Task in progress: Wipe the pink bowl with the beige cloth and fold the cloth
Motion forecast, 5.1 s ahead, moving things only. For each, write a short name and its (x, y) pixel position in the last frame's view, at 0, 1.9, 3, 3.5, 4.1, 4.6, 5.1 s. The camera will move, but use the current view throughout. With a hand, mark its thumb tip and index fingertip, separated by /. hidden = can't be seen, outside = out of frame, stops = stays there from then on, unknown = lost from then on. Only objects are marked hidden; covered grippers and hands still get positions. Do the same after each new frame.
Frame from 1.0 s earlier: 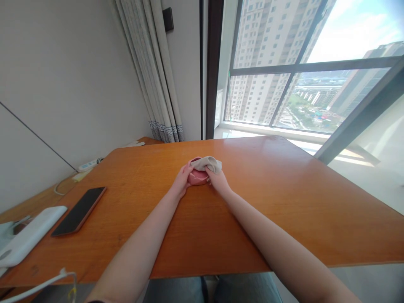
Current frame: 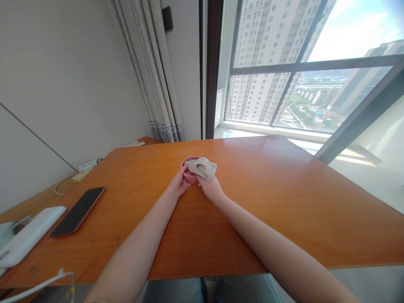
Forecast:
pink bowl: (191, 170) (205, 169) (199, 170) (201, 175) (202, 176) (204, 173) (193, 169)
beige cloth: hidden (219, 157) (215, 163) (212, 161) (214, 160) (216, 159) (207, 162)
left hand: (189, 164)/(192, 160) (194, 164)/(199, 166) (195, 167)/(192, 162) (194, 166)/(196, 164) (198, 168)/(200, 165) (197, 166)/(204, 165) (192, 165)/(195, 162)

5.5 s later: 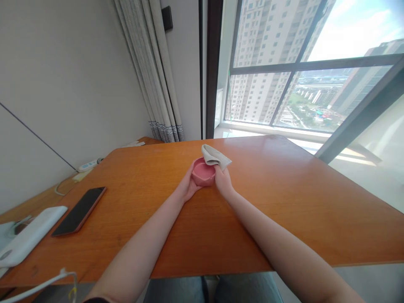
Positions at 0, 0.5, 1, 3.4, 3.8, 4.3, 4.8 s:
pink bowl: (203, 172) (185, 168) (181, 163) (267, 160) stops
beige cloth: (215, 157) (199, 164) (199, 180) (202, 176) (200, 177) (194, 167) (197, 168)
left hand: (195, 164)/(204, 163) (182, 164)/(187, 159) (173, 161)/(176, 157) (207, 185)/(205, 186) (202, 176)/(200, 178) (165, 167)/(164, 166) (193, 179)/(192, 175)
right hand: (215, 162)/(214, 153) (198, 173)/(194, 163) (204, 169)/(204, 174) (272, 155)/(283, 152) (209, 168)/(207, 166) (215, 179)/(210, 175) (219, 176)/(216, 174)

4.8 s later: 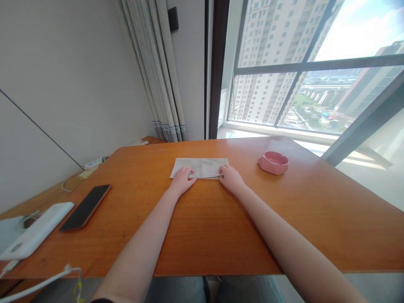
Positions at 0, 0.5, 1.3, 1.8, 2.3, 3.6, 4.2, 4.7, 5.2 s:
beige cloth: (200, 167) (202, 172) (201, 169) (198, 170) (195, 170) (197, 175) (206, 179) (258, 190) (297, 193)
left hand: (197, 179)/(195, 175) (183, 175)/(175, 175) (177, 166)/(175, 166) (171, 166)/(168, 164) unknown
right hand: (222, 176)/(219, 174) (213, 177)/(215, 170) (213, 178)/(215, 170) (213, 177)/(221, 168) (211, 177)/(218, 168) (214, 174)/(213, 178) (210, 174)/(213, 170) (264, 180)/(267, 170) (293, 174)/(299, 166)

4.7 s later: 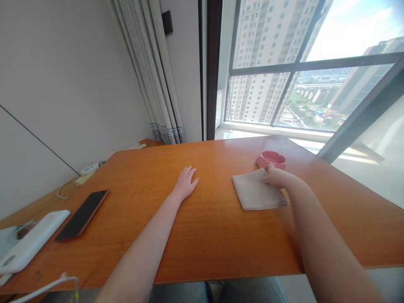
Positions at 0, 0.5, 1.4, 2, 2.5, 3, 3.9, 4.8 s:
pink bowl: (271, 160) (271, 160) (271, 160) (271, 160) (271, 160) (269, 159) (194, 171) (135, 176)
beige cloth: (258, 190) (297, 191) (303, 194) stops
left hand: (198, 179)/(196, 170) (199, 180)/(196, 171) (202, 186)/(207, 182) (202, 186)/(207, 182) (204, 184)/(207, 183) (204, 184)/(207, 183) (196, 183)/(191, 179) (149, 177)/(143, 174)
right hand: (263, 180)/(266, 170) (292, 173)/(297, 164) (203, 182)/(196, 180) (203, 182)/(195, 180) (260, 154)/(265, 145) (261, 163)/(266, 165) (208, 181)/(206, 172) (214, 179)/(209, 176)

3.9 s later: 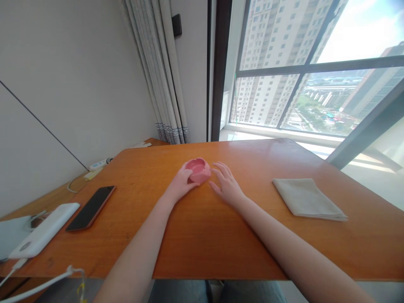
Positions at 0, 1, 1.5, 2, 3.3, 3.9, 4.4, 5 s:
pink bowl: (198, 171) (140, 173) stops
beige cloth: (307, 199) (307, 199) (307, 199) hidden (139, 204) (133, 205) stops
left hand: (199, 183)/(195, 179) (153, 175)/(148, 172) (153, 174)/(148, 172) (202, 183)/(205, 180) (129, 199)/(123, 193) (211, 181)/(213, 177) (214, 171)/(217, 173) (214, 178)/(218, 179)
right hand: (211, 182)/(209, 172) (217, 180)/(213, 177) (230, 175)/(228, 174) unknown

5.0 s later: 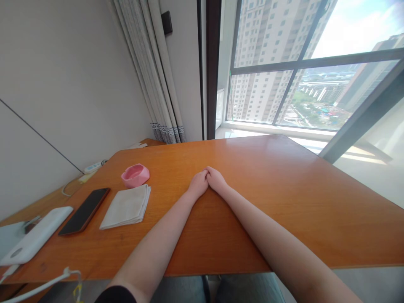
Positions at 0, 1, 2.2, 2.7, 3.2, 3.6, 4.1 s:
pink bowl: (136, 175) (138, 173) (202, 169) (202, 171) (201, 173) stops
beige cloth: (127, 206) (127, 206) (127, 206) (127, 206) (142, 196) (191, 163) (206, 155)
left hand: (208, 176)/(212, 177) (144, 173)/(137, 171) (210, 181)/(209, 178) (111, 210)/(106, 206) (138, 195)/(134, 194) (182, 162)/(187, 157) (192, 175)/(190, 170)
right hand: (208, 175)/(202, 175) (203, 172)/(201, 170) (209, 169)/(207, 161) (209, 169)/(208, 161) (209, 165)/(214, 152) (199, 164)/(198, 158) (210, 169)/(208, 164)

